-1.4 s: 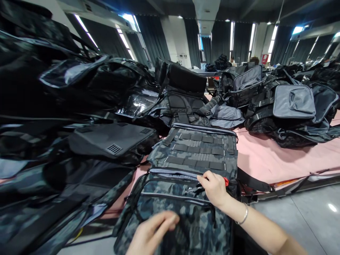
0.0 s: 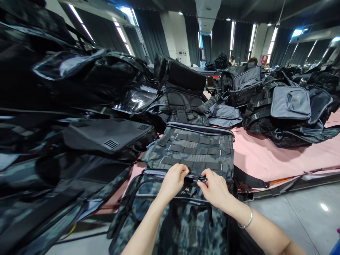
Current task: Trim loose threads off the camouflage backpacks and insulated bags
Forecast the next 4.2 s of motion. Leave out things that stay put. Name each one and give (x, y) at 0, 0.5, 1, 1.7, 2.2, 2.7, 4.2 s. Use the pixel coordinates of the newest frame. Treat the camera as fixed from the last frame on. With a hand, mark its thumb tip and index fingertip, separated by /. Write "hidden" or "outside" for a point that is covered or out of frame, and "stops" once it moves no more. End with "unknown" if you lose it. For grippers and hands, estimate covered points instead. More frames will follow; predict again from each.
red thread snips: (205, 180) (198, 181) (222, 191) (223, 192) (222, 188) (198, 179) (196, 185)
left hand: (186, 170)/(186, 175) (186, 171)/(186, 175) (166, 171)/(169, 177) (174, 174)/(175, 180) (166, 173)/(167, 171) (170, 164)/(170, 168) (174, 177)/(173, 180)
right hand: (201, 182)/(202, 177) (195, 181)/(197, 179) (197, 192)/(196, 176) (202, 193)/(196, 179) (199, 188)/(195, 177) (181, 169)/(182, 170) (179, 175)/(178, 175)

